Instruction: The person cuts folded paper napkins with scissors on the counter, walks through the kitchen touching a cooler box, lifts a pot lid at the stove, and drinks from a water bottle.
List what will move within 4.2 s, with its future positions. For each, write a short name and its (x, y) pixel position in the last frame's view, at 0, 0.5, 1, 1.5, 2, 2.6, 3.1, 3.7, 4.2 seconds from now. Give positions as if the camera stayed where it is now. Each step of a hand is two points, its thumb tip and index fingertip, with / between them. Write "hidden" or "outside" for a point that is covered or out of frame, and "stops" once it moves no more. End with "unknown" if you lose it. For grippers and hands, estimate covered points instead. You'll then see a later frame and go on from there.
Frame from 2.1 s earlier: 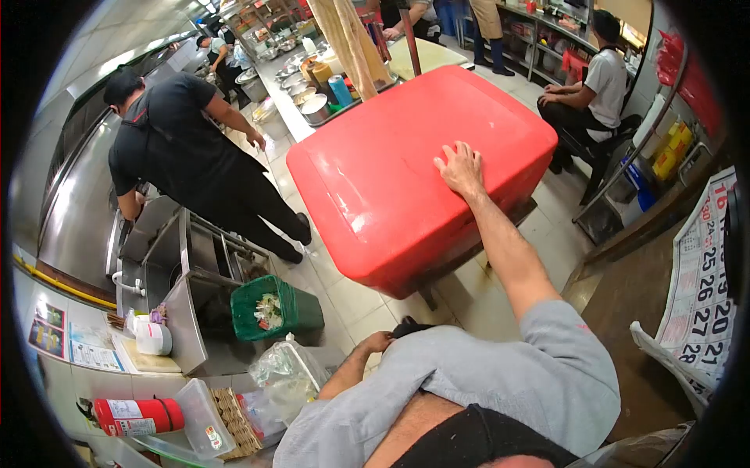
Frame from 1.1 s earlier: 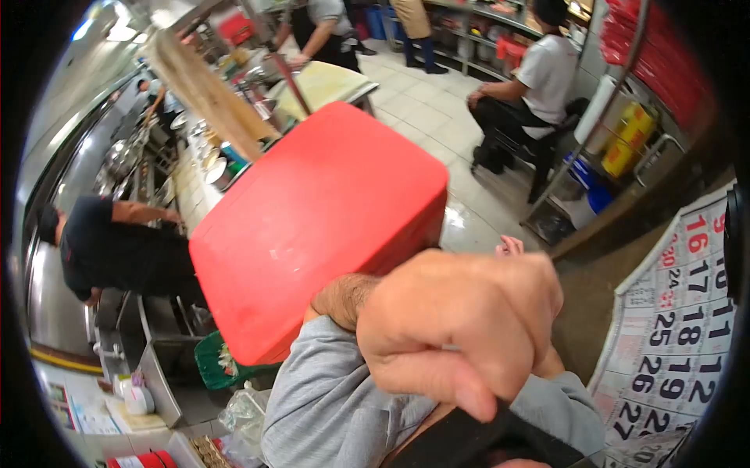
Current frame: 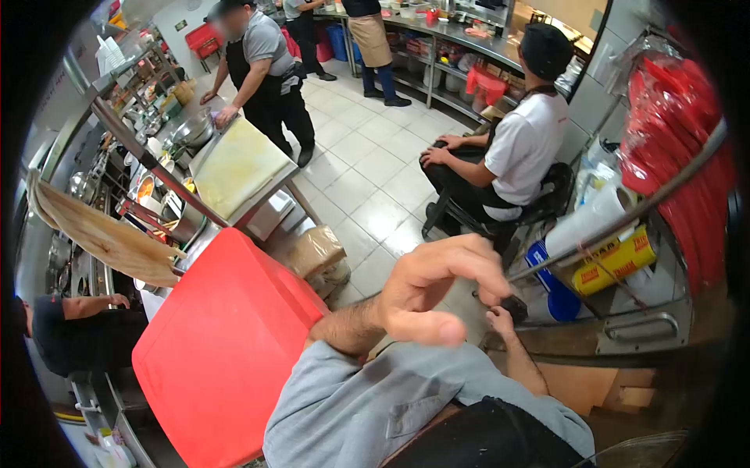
left hand: (454, 340)/(500, 285) (424, 199)/(419, 199) (365, 292)/(359, 298) (328, 165)/(326, 169) (329, 187)/(327, 194) (334, 78)/(333, 80) (341, 29)/(341, 31) (309, 61)/(308, 64) (307, 52)/(306, 54)
right hand: (486, 312)/(489, 307) (463, 280)/(465, 277) (432, 189)/(433, 188) (412, 161)/(411, 159) (393, 132)/(395, 135) (349, 85)/(351, 87) (338, 53)/(340, 55) (397, 22)/(399, 23) (376, 71)/(377, 72)

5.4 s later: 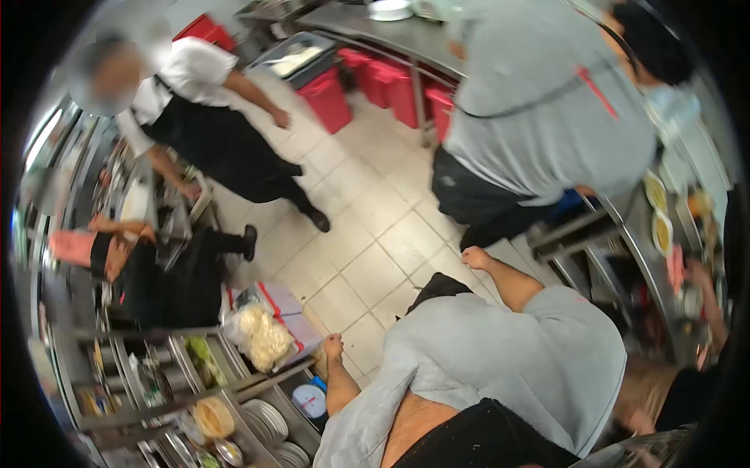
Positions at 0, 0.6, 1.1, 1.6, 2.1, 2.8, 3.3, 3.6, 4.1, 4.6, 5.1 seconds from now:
left hand: (341, 331)/(342, 332) (351, 335)/(354, 336) (325, 301)/(327, 304) (410, 363)/(414, 364) (469, 370)/(473, 366) (490, 375)/(491, 370) (528, 404)/(529, 399) (541, 392)/(536, 386) (601, 452)/(601, 451) outside/(585, 466) outside
right hand: (461, 261)/(464, 259) (374, 221)/(379, 220) (310, 239)/(310, 240) (343, 344)/(346, 339) (381, 407)/(382, 402) (457, 440)/(452, 435) (462, 459)/(456, 456) outside/(541, 467) outside outside outside

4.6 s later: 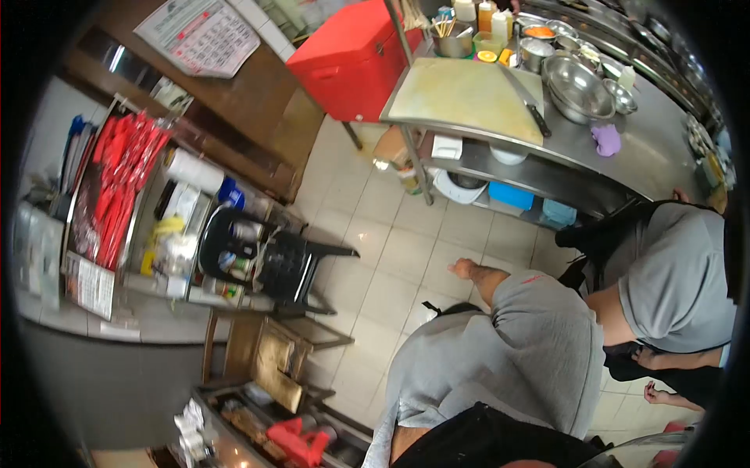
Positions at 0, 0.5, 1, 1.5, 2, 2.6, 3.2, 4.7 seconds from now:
left hand: (404, 383)/(403, 384) (307, 275)/(307, 276) (303, 206)/(304, 208) (294, 175)/(293, 176) (272, 99)/(273, 101) (290, 67)/(292, 69) (325, 33)/(328, 35) (419, 2)/(425, 5)
right hand: (445, 266)/(456, 267) (369, 200)/(378, 201) (323, 61)/(328, 60) (312, 33)/(317, 26) (342, 18)/(355, 13) (356, 11)/(367, 7) (373, 7)/(380, 7) (386, 16)/(385, 15)

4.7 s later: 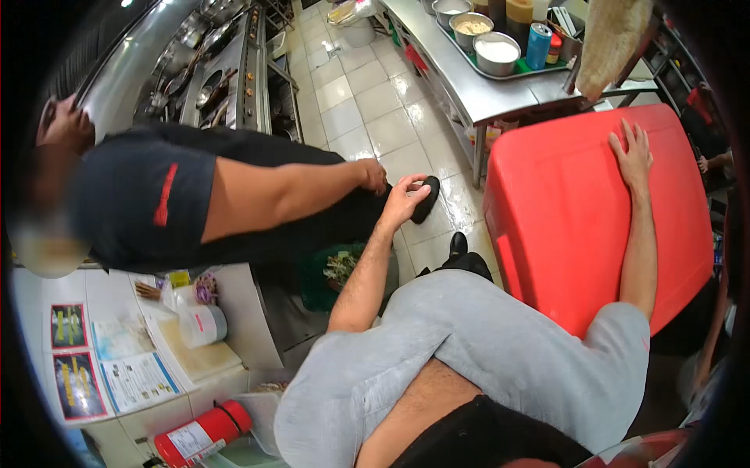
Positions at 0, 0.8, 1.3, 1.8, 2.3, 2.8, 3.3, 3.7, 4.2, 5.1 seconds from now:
long steel ladle with wooden handle: hidden hidden hidden (236, 16) (236, 16) (236, 16) (236, 16) (229, 20) (225, 18) (206, 55)
left hand: (429, 188)/(425, 178) (377, 139)/(374, 140) (372, 81)/(371, 84) (323, 73)/(322, 78) (298, 62)/(297, 67) (290, 50)/(290, 54) (273, 50)/(274, 52) (267, 47)/(269, 50) (277, 42)/(279, 44) (282, 53)/(286, 57)
right hand: (612, 136)/(625, 118) (558, 56)/(573, 43) outside outside outside outside (255, 7)/(254, 7) (247, 10)/(245, 6) (240, 10)/(241, 10) (227, 38)/(220, 41)

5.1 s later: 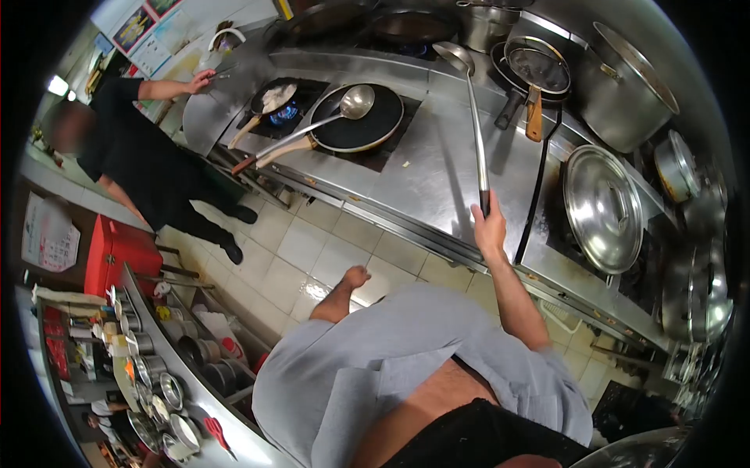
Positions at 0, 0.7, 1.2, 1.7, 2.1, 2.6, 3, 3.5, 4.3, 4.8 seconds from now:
large round steel wok lid: (602, 209) (602, 209) (602, 209) (602, 209) (602, 209) (611, 217) (623, 206) (616, 222) (650, 271) (650, 271)
left hand: (371, 275)/(366, 275) (385, 294)/(379, 292) (496, 324)/(494, 318) (563, 316)/(556, 316) (619, 259)/(615, 253) (623, 199)/(616, 202) (631, 181)/(627, 181) (627, 198)/(617, 195) (673, 342)/(678, 334) (616, 397)/(620, 393)
right hand: (476, 208)/(492, 186) (469, 210)/(486, 185) (560, 312)/(564, 302) (593, 313)/(594, 306) (613, 299)/(613, 292) (622, 325)/(622, 320) (626, 333)/(625, 329) (622, 353)/(621, 349) (579, 409)/(578, 410) outside

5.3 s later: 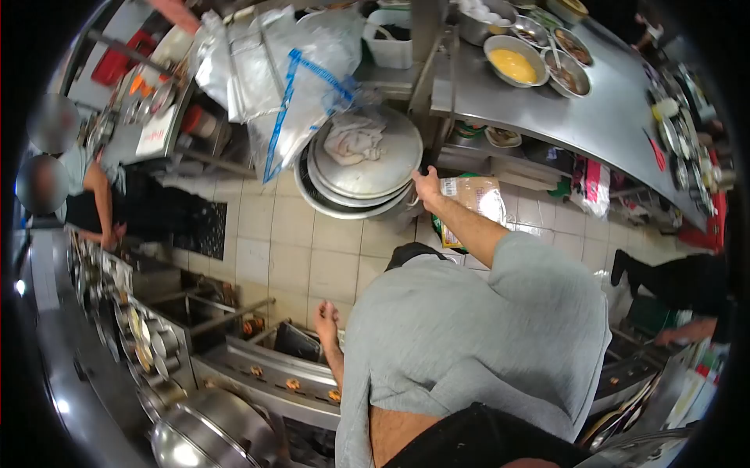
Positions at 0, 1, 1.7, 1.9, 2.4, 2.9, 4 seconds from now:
steel bowl of brown sauce with spoon: (567, 75) (567, 75) (575, 72) (582, 72) (614, 86) (628, 72) (632, 78)
steel bowl of beaten egg: (514, 62) (514, 62) (514, 62) (514, 62) (514, 62) (542, 70) (589, 65)
left hand: (331, 304)/(329, 303) (359, 274)/(357, 274) (472, 217)/(462, 215) (497, 173)/(485, 168) (521, 81)/(502, 80) (548, 87)/(524, 81) (574, 125)/(557, 120)
right hand: (412, 169)/(428, 165) (571, 118)/(563, 123) (577, 81)/(567, 79) (585, 81)/(577, 79) (613, 95)/(607, 95) (628, 84)/(616, 84) (625, 125)/(623, 119)

